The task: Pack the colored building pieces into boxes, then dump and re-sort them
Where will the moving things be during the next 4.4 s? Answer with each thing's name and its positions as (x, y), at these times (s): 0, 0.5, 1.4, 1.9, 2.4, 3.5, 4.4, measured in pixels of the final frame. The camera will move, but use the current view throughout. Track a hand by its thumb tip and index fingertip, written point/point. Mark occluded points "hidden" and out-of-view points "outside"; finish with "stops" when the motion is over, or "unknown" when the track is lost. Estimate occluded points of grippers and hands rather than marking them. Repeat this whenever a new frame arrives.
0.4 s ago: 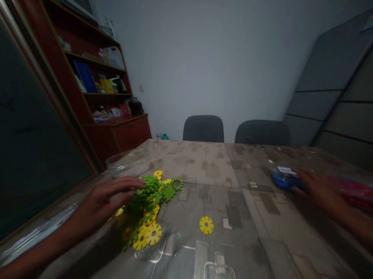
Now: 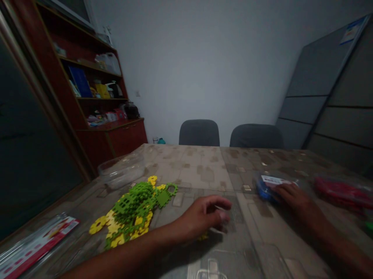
clear plastic box for blue pieces: (272, 191) (253, 227) (183, 202) (140, 193) (161, 206) (181, 268) (158, 267)
clear lid with brown and white label: (276, 182) (254, 213) (185, 189) (144, 183) (164, 193) (187, 259) (161, 256)
bunch of blue gear pieces: (267, 191) (253, 229) (178, 199) (138, 192) (162, 205) (167, 271) (153, 275)
left hand: (229, 217)/(230, 210) (233, 227)/(225, 209) (168, 196)/(165, 203) (130, 178)/(129, 186) (145, 187)/(145, 194) (175, 236)/(188, 233) (159, 225)/(159, 221)
right hand: (277, 197)/(267, 193) (272, 206)/(269, 202) (209, 182)/(211, 177) (171, 185)/(179, 180) (190, 184)/(197, 181) (188, 231)/(192, 234) (169, 227)/(168, 220)

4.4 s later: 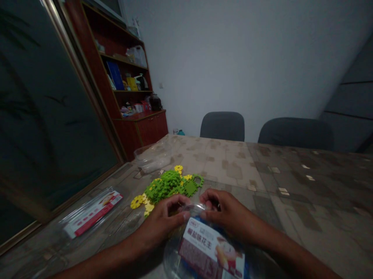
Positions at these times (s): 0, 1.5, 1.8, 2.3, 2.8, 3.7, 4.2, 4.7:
clear plastic box for blue pieces: (205, 257) (202, 232) (203, 233) (196, 223) (194, 221) (149, 162) (144, 172) (124, 149)
clear lid with brown and white label: (209, 248) (208, 216) (208, 213) (199, 205) (196, 202) (229, 167) (228, 168) (228, 171)
bunch of blue gear pieces: (201, 263) (192, 232) (194, 231) (196, 224) (194, 221) (151, 162) (160, 176) (179, 214)
left hand: (195, 213)/(191, 209) (197, 271)/(191, 195) (195, 254)/(190, 196) (189, 242)/(182, 192) (187, 247)/(179, 193) (145, 184)/(141, 143) (138, 187)/(154, 165) (122, 165)/(108, 133)
right hand: (202, 217)/(201, 210) (197, 251)/(195, 247) (208, 241)/(200, 237) (225, 224)/(212, 202) (241, 221)/(220, 202) (244, 185)/(242, 186) (242, 186)/(240, 187) (241, 187)/(241, 185)

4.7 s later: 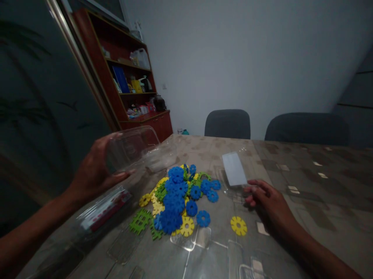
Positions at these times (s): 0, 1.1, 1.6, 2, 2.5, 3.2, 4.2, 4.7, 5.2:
clear plastic box: (160, 160) (160, 160) (160, 160) (160, 160) (160, 160) (160, 160) (160, 160) (166, 156) (170, 154)
clear plastic box for blue pieces: (133, 150) (158, 152) (159, 152) (161, 152) (159, 151) (159, 151) (159, 151) (165, 149) (169, 147)
clear lid with brown and white label: (234, 170) (231, 174) (231, 174) (228, 174) (185, 201) (147, 218) (136, 181) (147, 173) (147, 173)
left hand: (131, 165)/(117, 135) (153, 153)/(153, 146) (149, 145)/(151, 145) (148, 151)/(156, 145) (146, 188)/(150, 174) (109, 227)/(116, 223) (129, 182)/(129, 168) unknown
right hand: (248, 185)/(248, 183) (246, 189)/(244, 185) (245, 188)/(245, 185) (243, 187)/(243, 186) (208, 215)/(205, 208) (167, 224)/(169, 216) (219, 240)/(209, 240) unknown

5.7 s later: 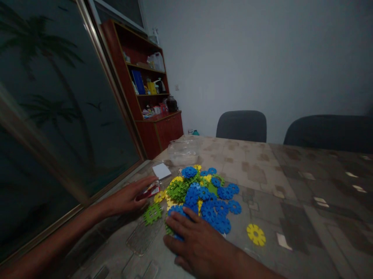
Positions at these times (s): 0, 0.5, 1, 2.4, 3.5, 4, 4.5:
bunch of blue gear pieces: (207, 205) (208, 203) (213, 200) (202, 192) stops
small clear plastic box: hidden hidden hidden hidden (331, 236) (268, 214) (193, 183)
large clear lid with red cartoon label: hidden hidden hidden hidden outside (302, 209) (208, 200)
bunch of bright green gear pieces: hidden hidden hidden hidden (322, 231) (266, 213) (195, 179)
lime green square lattice piece: (153, 213) (151, 212) (165, 199) hidden hidden hidden hidden
left hand: (149, 199)/(159, 179) (145, 204)/(160, 184) (143, 208)/(159, 187) (275, 221)/(282, 219) (335, 277)/(309, 208) (254, 204)/(240, 195) (181, 173)/(172, 175)
right hand: (171, 265)/(164, 241) (148, 255)/(152, 226) (160, 234)/(163, 209) unknown

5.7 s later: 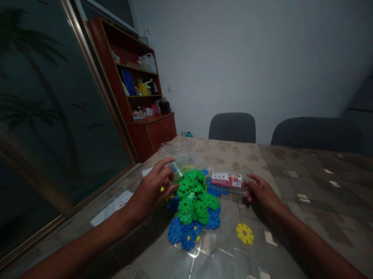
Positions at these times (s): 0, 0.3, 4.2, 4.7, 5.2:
small clear plastic box: (178, 167) (190, 171) (210, 158) stops
large clear lid with red cartoon label: (227, 182) (231, 176) (133, 197) stops
bunch of bright green gear pieces: (195, 196) (211, 222) stops
clear plastic box for red pieces: hidden hidden outside (331, 197) (189, 168)
plain clear plastic lid: hidden hidden outside (346, 188) (255, 174)
bunch of red building pieces: hidden hidden outside (323, 194) (190, 168)
left hand: (177, 184)/(171, 186) (187, 178)/(183, 181) outside unknown
right hand: (243, 180)/(245, 175) (245, 178)/(250, 171) outside outside (276, 170)/(280, 174)

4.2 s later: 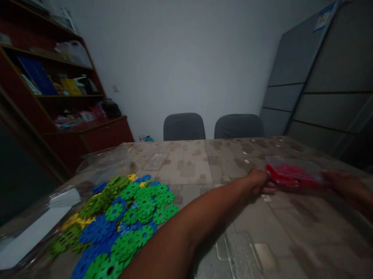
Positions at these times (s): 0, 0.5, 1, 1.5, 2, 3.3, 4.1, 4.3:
clear plastic box for red pieces: (293, 177) (233, 174) (106, 180) (91, 178) (92, 177) (151, 150) (141, 152) (141, 152)
plain clear plastic lid: (296, 167) (239, 164) (180, 169) (180, 177) (180, 178) (195, 165) hidden hidden
bunch of red building pieces: (291, 177) (235, 172) (91, 182) (96, 201) (94, 209) stops
right hand: (321, 166)/(316, 168) (257, 159)/(258, 163) (194, 162)/(202, 164) (189, 174)/(198, 174) (190, 178)/(197, 173) (199, 168)/(204, 166) (171, 195)/(170, 200) (165, 199)/(164, 203)

